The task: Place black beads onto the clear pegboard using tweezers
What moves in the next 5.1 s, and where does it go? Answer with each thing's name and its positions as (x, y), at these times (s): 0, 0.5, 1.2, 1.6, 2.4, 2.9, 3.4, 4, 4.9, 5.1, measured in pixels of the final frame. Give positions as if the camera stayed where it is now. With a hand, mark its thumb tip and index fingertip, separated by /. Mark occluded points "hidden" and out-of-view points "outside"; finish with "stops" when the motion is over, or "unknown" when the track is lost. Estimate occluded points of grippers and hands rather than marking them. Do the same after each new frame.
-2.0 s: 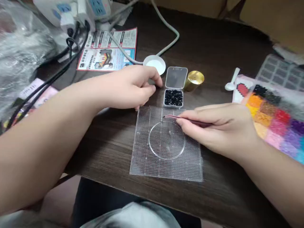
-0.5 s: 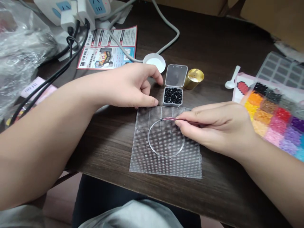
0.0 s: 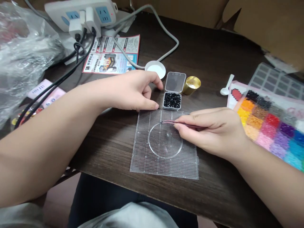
pink curved tweezers: (185, 125) (191, 112) (190, 112) (192, 112) (188, 121) (187, 122) stops
left hand: (155, 110)/(161, 94) (155, 110)/(160, 94) (156, 108)/(160, 94) (153, 107)/(159, 96) (153, 106)/(154, 111) (152, 105)/(152, 112) (155, 102)/(152, 107) (155, 108)/(153, 113) (161, 115)/(156, 121) (163, 115)/(155, 122)
right hand: (175, 124)/(170, 131) (181, 112)/(175, 110) (182, 111)/(175, 113) (183, 109)/(176, 115) (179, 118)/(173, 128) (178, 121)/(172, 129) (178, 122)/(172, 129) (178, 123)/(172, 130) (178, 122)/(174, 132) (178, 122)/(177, 134)

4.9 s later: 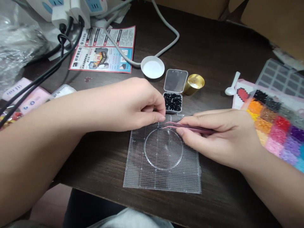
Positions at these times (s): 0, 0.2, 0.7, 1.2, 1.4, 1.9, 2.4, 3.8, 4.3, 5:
left hand: (159, 118)/(154, 126) (161, 118)/(153, 127) (160, 111)/(143, 116) (152, 107)/(143, 109) (151, 109)/(146, 110) (151, 109)/(146, 110) (151, 109)/(146, 110) (151, 116)/(147, 108) (151, 117)/(144, 110) (150, 118)/(144, 110)
right hand: (178, 127)/(174, 137) (179, 126)/(178, 139) (176, 124)/(168, 132) (175, 124)/(169, 133) (173, 124)/(167, 131) (174, 122)/(167, 129) (175, 122)/(168, 129) (175, 129)/(170, 139) stops

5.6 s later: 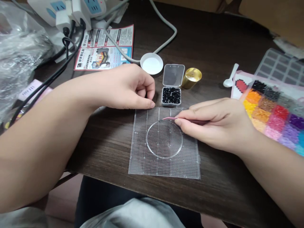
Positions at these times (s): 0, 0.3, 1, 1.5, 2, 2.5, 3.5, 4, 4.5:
pink curved tweezers: (186, 120) (186, 117) (194, 100) (194, 102) (183, 121) stops
left hand: (147, 107)/(145, 105) (150, 107)/(146, 105) (148, 108)/(144, 105) (144, 103)/(154, 84) (144, 103)/(156, 88) stops
right hand: (175, 120)/(170, 131) (176, 117)/(170, 122) (183, 99)/(183, 105) (181, 103)/(181, 109) (175, 120)/(164, 126) (173, 121)/(166, 130) (174, 120)/(166, 128) stops

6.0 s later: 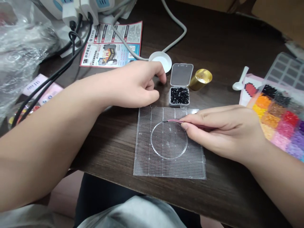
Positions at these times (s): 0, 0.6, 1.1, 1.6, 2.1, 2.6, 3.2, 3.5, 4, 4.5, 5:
pink curved tweezers: (191, 124) (191, 124) (191, 123) (191, 124) (191, 122) (192, 122) (197, 111) (198, 111) (200, 110) (200, 108) (200, 107)
right hand: (182, 122)/(175, 131) (182, 122)/(172, 129) (184, 122)/(175, 131) (182, 121)/(173, 130) (182, 120)/(171, 126) (182, 121)/(171, 126) (186, 111)/(178, 109) (188, 109)/(181, 109) (189, 110)/(179, 108) (191, 108)/(182, 113) (191, 107)/(182, 108)

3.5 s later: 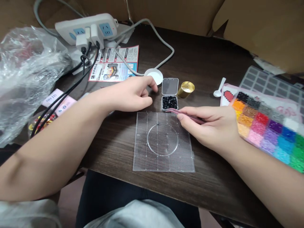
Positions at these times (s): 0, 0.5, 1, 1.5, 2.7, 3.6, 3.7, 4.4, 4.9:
pink curved tweezers: (186, 115) (188, 114) (188, 113) (188, 112) (182, 124) (185, 123) stops
right hand: (178, 114)/(173, 114) (179, 114)/(171, 113) (181, 113)/(174, 117) (181, 112)/(173, 113) (175, 122)/(166, 126) (176, 124)/(169, 128) (176, 124)/(169, 128) (178, 124)/(171, 126) (175, 123)/(166, 126)

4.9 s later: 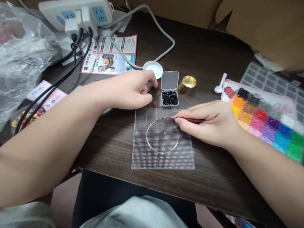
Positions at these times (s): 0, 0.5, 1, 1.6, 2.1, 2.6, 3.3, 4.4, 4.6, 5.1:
pink curved tweezers: (185, 119) (183, 120) (183, 120) (182, 120) (184, 119) (182, 121) (182, 120) (187, 106) (187, 106) (190, 106)
right hand: (175, 120)/(166, 122) (173, 120)/(164, 122) (173, 120)/(166, 124) (173, 122)/(165, 124) (173, 121)/(165, 121) (172, 123)/(165, 124) (171, 123)/(162, 123) (177, 106)/(173, 107) (178, 106)/(172, 105) (180, 104)/(174, 103)

